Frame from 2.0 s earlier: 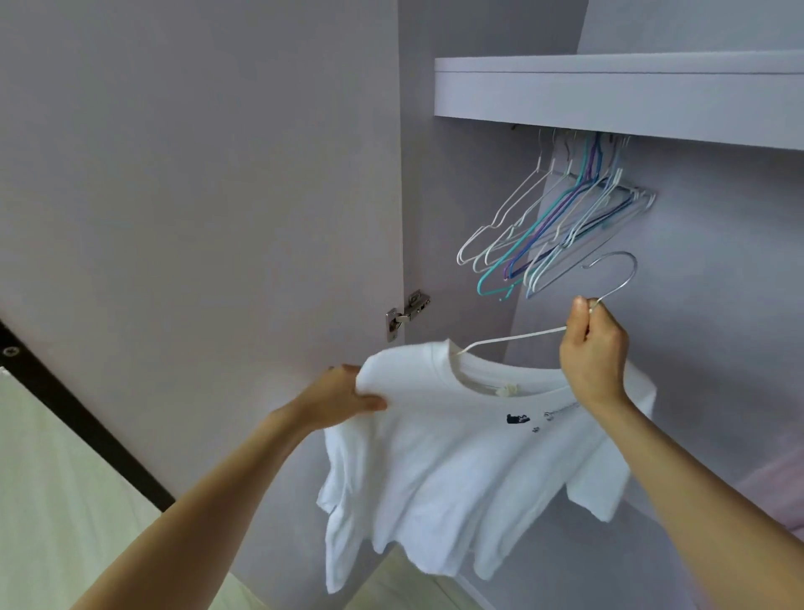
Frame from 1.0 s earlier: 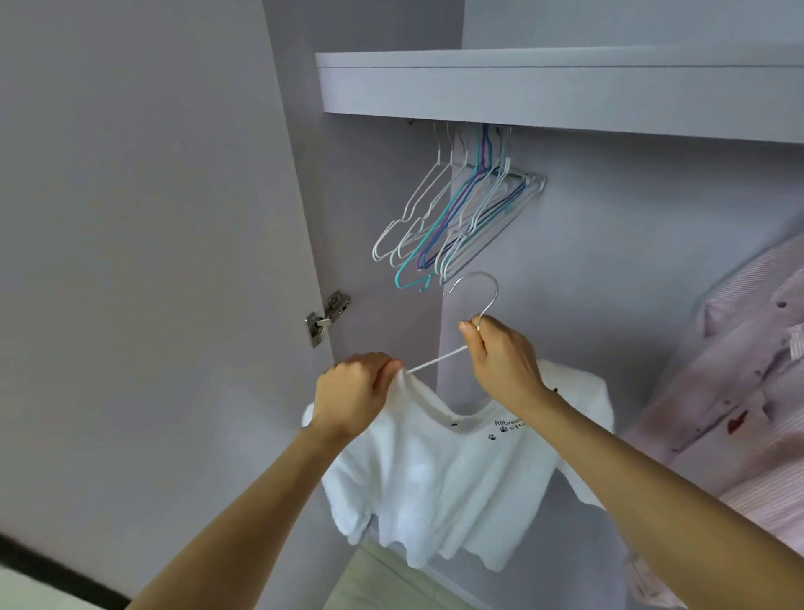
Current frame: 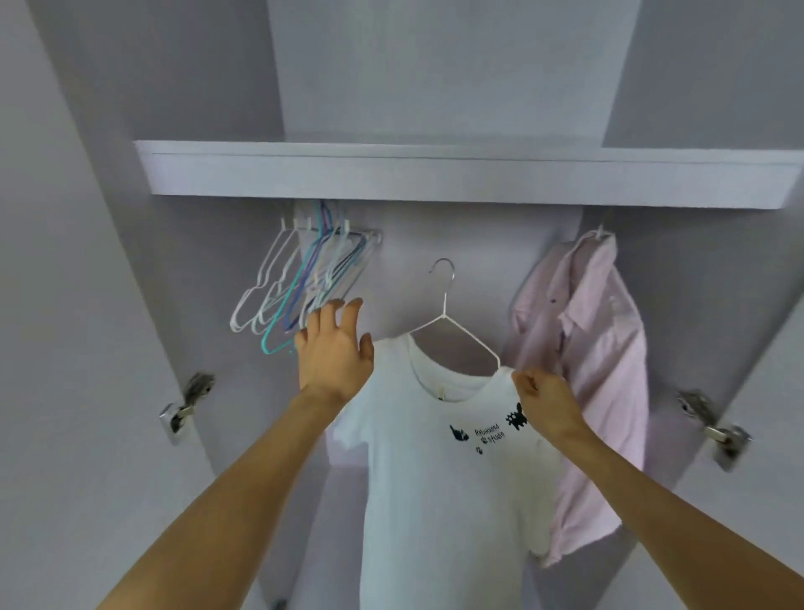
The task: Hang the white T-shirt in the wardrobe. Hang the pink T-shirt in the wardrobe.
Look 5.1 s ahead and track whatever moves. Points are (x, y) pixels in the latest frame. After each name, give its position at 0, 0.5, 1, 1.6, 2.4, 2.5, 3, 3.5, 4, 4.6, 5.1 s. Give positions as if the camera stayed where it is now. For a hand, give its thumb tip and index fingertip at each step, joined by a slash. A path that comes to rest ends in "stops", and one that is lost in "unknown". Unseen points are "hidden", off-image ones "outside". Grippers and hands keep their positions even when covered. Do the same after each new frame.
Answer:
white printed T-shirt: (446, 491) (537, 396) (537, 386) (517, 382) stops
white wire hanger: (445, 318) (562, 229) (556, 249) (548, 255) stops
left hand: (363, 333)/(352, 296) (477, 250)/(498, 185) (474, 256)/(496, 188) (433, 364)/(423, 312) unknown
right hand: (521, 374)/(524, 397) (593, 287)/(593, 298) (576, 308)/(579, 304) (507, 370)/(497, 355) unknown

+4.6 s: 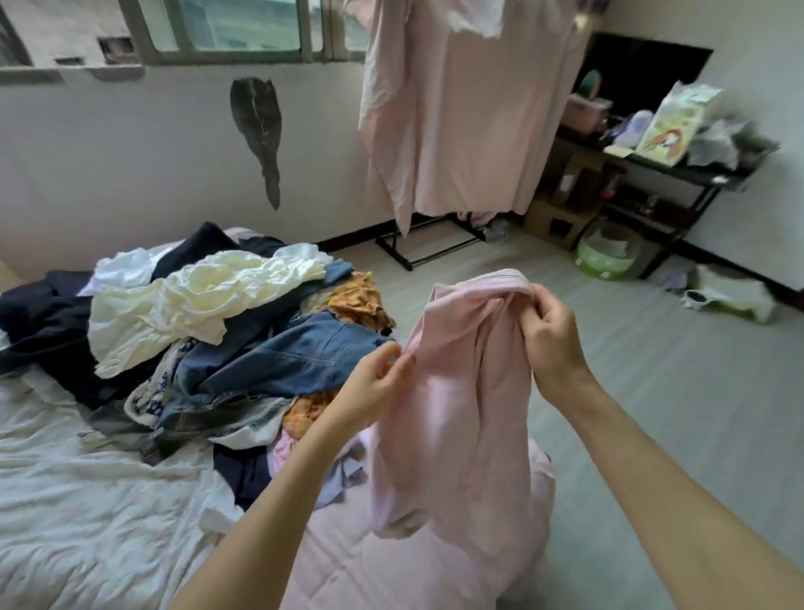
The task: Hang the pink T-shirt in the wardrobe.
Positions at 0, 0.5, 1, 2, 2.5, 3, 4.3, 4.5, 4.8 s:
pink T-shirt: (459, 415) (570, 564) outside hidden hidden hidden hidden hidden hidden
left hand: (414, 356)/(409, 376) (667, 397)/(687, 404) outside unknown
right hand: (512, 294)/(494, 295) (678, 518)/(674, 436) outside unknown

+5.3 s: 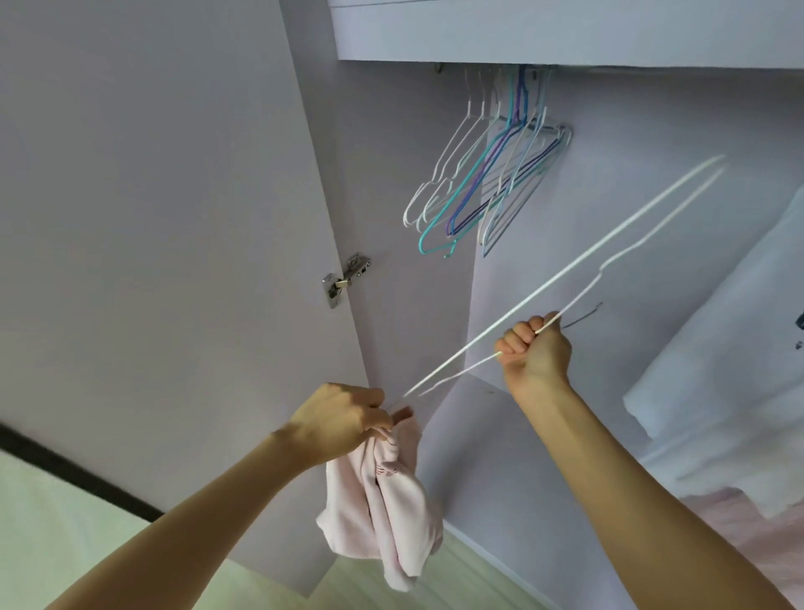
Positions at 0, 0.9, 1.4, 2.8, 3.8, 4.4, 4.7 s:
pink T-shirt: (383, 503) (375, 453) (385, 455) (380, 393) (408, 405) (411, 404) (440, 395)
white wire hanger: (546, 321) (451, 286) (481, 294) (456, 269) (432, 273) (462, 261) (529, 261)
left hand: (383, 450)/(378, 446) (327, 375)/(315, 375) (370, 392)/(330, 408) (275, 310)/(305, 299) (281, 302)/(314, 294) (316, 375)/(304, 316) (346, 368)/(330, 374)
right hand: (542, 315)/(541, 333) (473, 257)/(453, 273) (504, 268)/(490, 293) (473, 238)/(471, 254) (429, 248)/(437, 267) (464, 231)/(467, 254) (528, 236)/(530, 259)

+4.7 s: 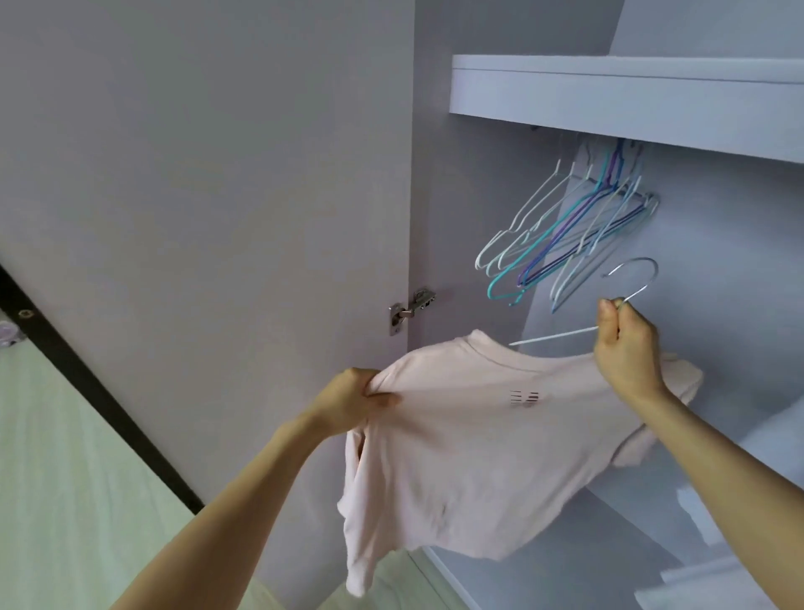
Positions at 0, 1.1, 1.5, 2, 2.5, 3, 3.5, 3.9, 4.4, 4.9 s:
pink T-shirt: (490, 447) (557, 479) (526, 486) (466, 455) (472, 442) (481, 462) (608, 520) (799, 501) outside outside
white wire hanger: (603, 327) (622, 353) (576, 339) (525, 320) (492, 314) (556, 345) (701, 375) outside outside outside
left hand: (398, 399)/(381, 403) (486, 338)/(487, 345) (466, 345)/(466, 354) (422, 327)/(417, 338) (388, 331)/(391, 339) (452, 338)/(451, 351) (573, 337)/(576, 290) (789, 282)/outside outside (670, 350)/(684, 290)
right hand: (606, 302)/(604, 325) (618, 321)/(618, 341) (604, 340)/(602, 316) (654, 409)/(663, 384) (707, 416)/(703, 405) (620, 411)/(623, 400) (742, 472)/(773, 508) outside outside (796, 416)/(781, 381)

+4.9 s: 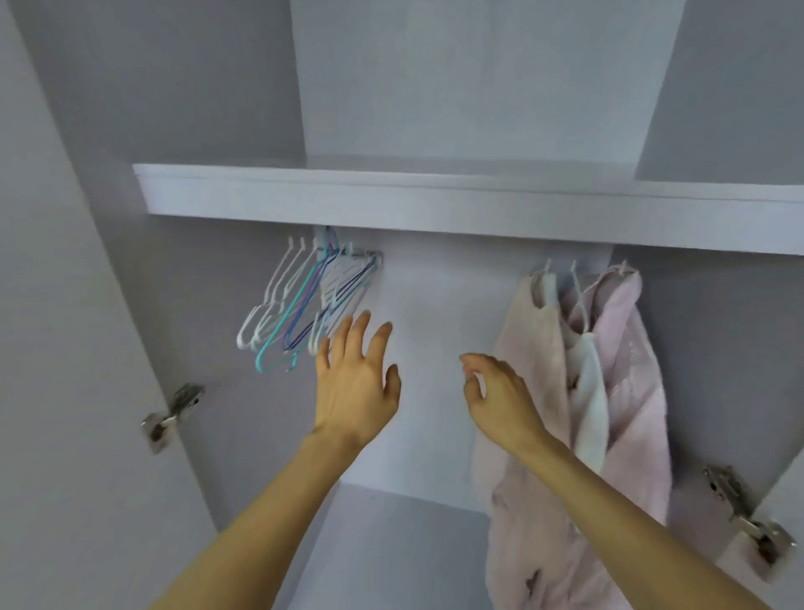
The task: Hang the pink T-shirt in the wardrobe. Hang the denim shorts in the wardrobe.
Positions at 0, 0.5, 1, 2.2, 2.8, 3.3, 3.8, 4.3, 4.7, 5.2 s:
left hand: (391, 363)/(385, 317) outside unknown
right hand: (472, 378)/(462, 358) outside unknown

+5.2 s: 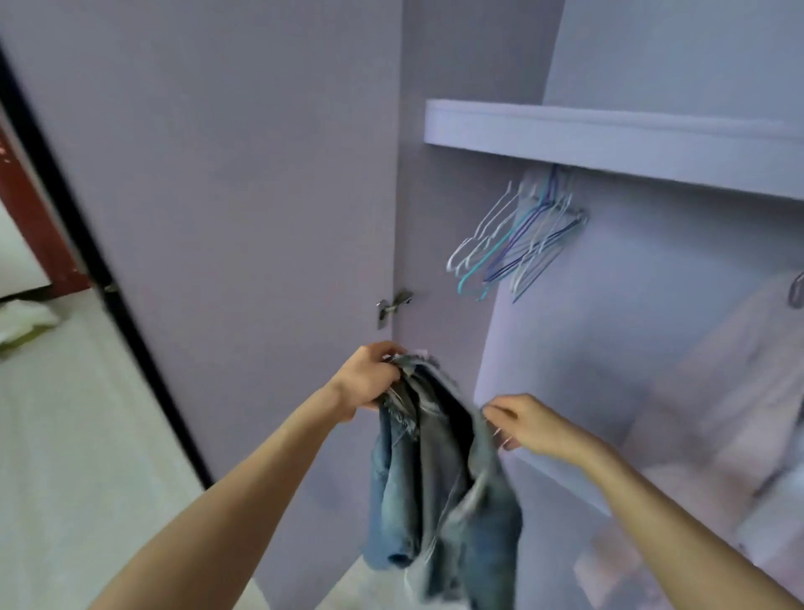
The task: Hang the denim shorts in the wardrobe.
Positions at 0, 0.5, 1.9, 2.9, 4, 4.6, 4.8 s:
frayed blue denim garment: (440, 484) (450, 372) (445, 426) (408, 396) (409, 413) (436, 398) (450, 398)
white wire hanger: hidden (544, 243) (557, 402) (529, 354) (478, 296) (464, 298) (480, 338)
left hand: (387, 377)/(414, 363) (427, 288)/(437, 287) (455, 353)/(459, 354) (418, 306)/(416, 317) (419, 312)/(419, 318) (430, 288)/(423, 291) (442, 318)/(430, 316)
right hand: (484, 411)/(486, 428) (531, 252)/(537, 258) (565, 387)/(561, 391) (532, 327)/(526, 346) (486, 350)/(477, 343) (490, 354)/(487, 344) (528, 349)/(527, 339)

